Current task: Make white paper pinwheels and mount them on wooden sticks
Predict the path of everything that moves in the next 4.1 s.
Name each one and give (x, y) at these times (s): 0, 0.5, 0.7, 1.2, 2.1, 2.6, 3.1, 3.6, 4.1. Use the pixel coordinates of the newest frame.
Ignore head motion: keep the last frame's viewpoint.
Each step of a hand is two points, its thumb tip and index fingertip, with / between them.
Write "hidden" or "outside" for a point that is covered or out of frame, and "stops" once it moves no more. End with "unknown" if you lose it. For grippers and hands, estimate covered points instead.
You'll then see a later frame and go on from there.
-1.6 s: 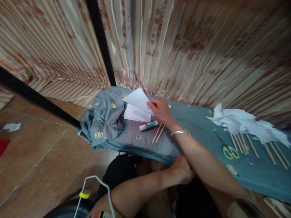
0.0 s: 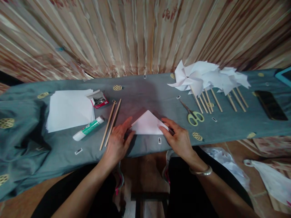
left hand: (133, 131)/(132, 117) (151, 152)/(153, 134) (150, 151)/(150, 134) (150, 152)/(150, 135) (151, 152)/(150, 133) (138, 153)/(136, 136) (132, 151)/(129, 136) (132, 139)/(132, 124) (155, 141)/(167, 131)
right hand: (161, 127)/(160, 119) (161, 125)/(159, 120) (160, 125)/(158, 119) (159, 125)/(157, 120) (151, 131)/(154, 119) (171, 132)/(174, 119) (168, 131)/(168, 120) (163, 134)/(162, 128) (166, 136)/(161, 137)

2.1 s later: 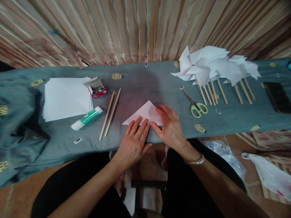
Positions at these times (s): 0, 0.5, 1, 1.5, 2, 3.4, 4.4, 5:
white square paper sheet: (146, 114) (149, 117) (148, 117) (148, 119) (154, 111) (153, 124) (156, 125) (158, 127)
left hand: (151, 143)/(150, 124) (138, 144)/(135, 126) (131, 141)/(128, 126) (131, 129)/(131, 114) (155, 131)/(168, 121) (141, 139)/(143, 135) (149, 139)/(151, 120) (139, 136)/(143, 133)
right hand: (151, 122)/(154, 110) (171, 123)/(175, 110) (168, 122)/(170, 111) (163, 125)/(162, 119) (167, 126)/(162, 127) (170, 133)/(166, 130) (168, 127)/(166, 120) (175, 126)/(169, 124)

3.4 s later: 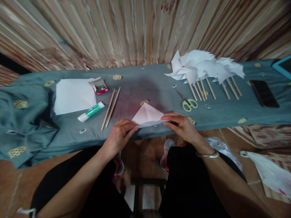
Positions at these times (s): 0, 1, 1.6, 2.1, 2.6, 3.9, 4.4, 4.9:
white square paper sheet: (148, 116) (151, 117) (153, 120) (149, 111) (149, 109) stops
left hand: (137, 128)/(139, 126) (144, 129)/(146, 111) (136, 127)/(140, 124) (138, 124)/(142, 111) (153, 131)/(153, 114) (156, 127)/(152, 110) unknown
right hand: (163, 123)/(160, 122) (161, 120)/(160, 113) (168, 118)/(163, 117) (163, 114)/(161, 109) (162, 114)/(160, 110) (163, 112)/(161, 108) stops

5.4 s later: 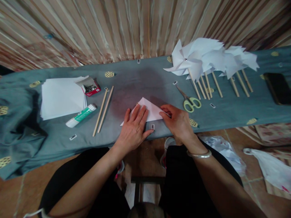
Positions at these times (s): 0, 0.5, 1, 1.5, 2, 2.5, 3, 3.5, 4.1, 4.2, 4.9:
left hand: (154, 130)/(148, 111) (154, 131)/(148, 111) (154, 131)/(149, 111) (154, 132)/(148, 112) (154, 131)/(148, 112) (152, 137)/(144, 115) (151, 136)/(145, 115) (140, 138)/(138, 121) (129, 136)/(121, 120) (129, 129)/(121, 112) (131, 125)/(126, 108)
right hand: (161, 113)/(159, 108) (152, 113)/(146, 104) (148, 108)/(143, 101) (149, 109)/(143, 102) (148, 109)/(142, 102) (145, 113)/(143, 102) (158, 116)/(158, 104) (169, 116)/(164, 105) (172, 115)/(168, 103) stops

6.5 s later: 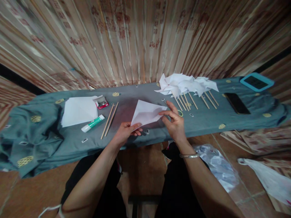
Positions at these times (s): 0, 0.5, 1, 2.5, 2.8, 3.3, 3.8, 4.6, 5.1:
white square paper sheet: (146, 113) (145, 112) (143, 123) (126, 101) (126, 101) (130, 102) (125, 100) (127, 100) (128, 101)
green-handled scissors: (178, 112) (178, 112) (178, 112) (151, 120) (146, 117) (147, 111) (143, 112) (139, 130) (140, 130)
left hand: (143, 124)/(140, 129) (137, 117)/(136, 118) (137, 120)/(136, 121) (115, 107)/(120, 114) (118, 106)/(122, 109) (124, 107)/(127, 112) (131, 114)/(129, 116) (132, 115)/(130, 115) (133, 117)/(131, 116)
right hand: (163, 116)/(158, 115) (156, 112)/(158, 107) (152, 115)/(153, 111) (153, 122)/(152, 120) (149, 117)/(148, 118) (139, 116)/(147, 109) (138, 115)/(141, 114) (137, 137)/(137, 135) (138, 136)/(137, 134)

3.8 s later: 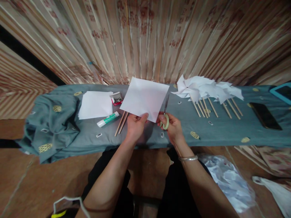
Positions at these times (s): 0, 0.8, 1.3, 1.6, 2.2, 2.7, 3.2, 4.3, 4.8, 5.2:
white square paper sheet: (145, 99) (147, 99) (148, 101) (147, 102) (147, 102) (147, 102) (150, 102) (153, 105) stops
green-handled scissors: (165, 114) (159, 133) (159, 133) (159, 133) (159, 133) (159, 133) (160, 132) (161, 131) stops
left hand: (149, 114)/(147, 116) (150, 115)/(148, 115) (151, 117)/(149, 117) (150, 117)/(147, 118) (150, 117)/(147, 116) (151, 117)/(148, 117) (153, 119)/(149, 118) (156, 121)/(152, 120) stops
right hand: (158, 116)/(158, 115) (155, 139)/(152, 136) (156, 139)/(152, 136) (156, 140)/(152, 137) (155, 141)/(152, 137) (154, 141)/(152, 136) (155, 140)/(153, 136) (154, 139)/(155, 134) (153, 138)/(156, 136) (153, 136)/(155, 135)

